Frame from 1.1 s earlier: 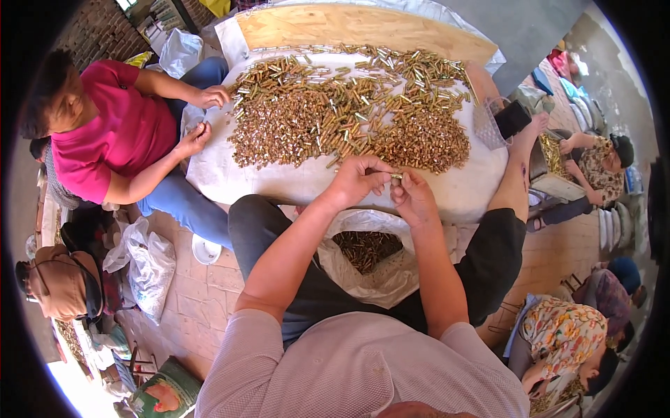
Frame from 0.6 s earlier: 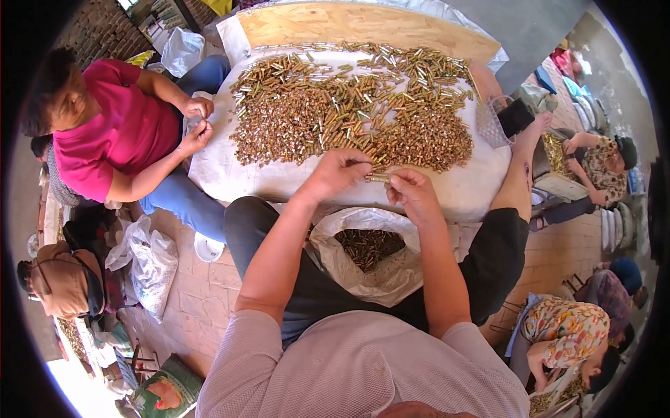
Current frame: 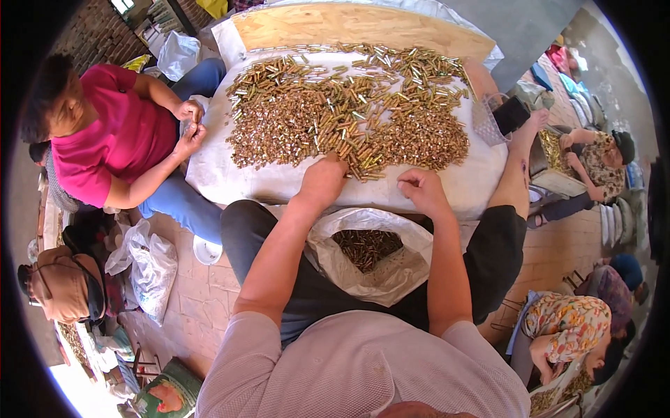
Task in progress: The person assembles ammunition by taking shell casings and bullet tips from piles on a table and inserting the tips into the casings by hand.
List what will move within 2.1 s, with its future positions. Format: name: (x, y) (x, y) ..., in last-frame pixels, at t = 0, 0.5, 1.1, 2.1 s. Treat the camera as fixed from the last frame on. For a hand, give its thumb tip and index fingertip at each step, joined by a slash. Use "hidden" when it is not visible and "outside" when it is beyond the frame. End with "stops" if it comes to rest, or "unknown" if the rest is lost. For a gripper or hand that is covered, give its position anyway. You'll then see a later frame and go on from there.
brass shell casing: hidden hidden (352, 158) (370, 155)
left hand: (342, 178)/(340, 174) (345, 180)/(343, 174) (357, 162)/(360, 153) (372, 153)/(373, 148)
right hand: (399, 186)/(399, 184) (406, 166)/(404, 163) (399, 170)/(397, 163) (400, 172)/(401, 170)

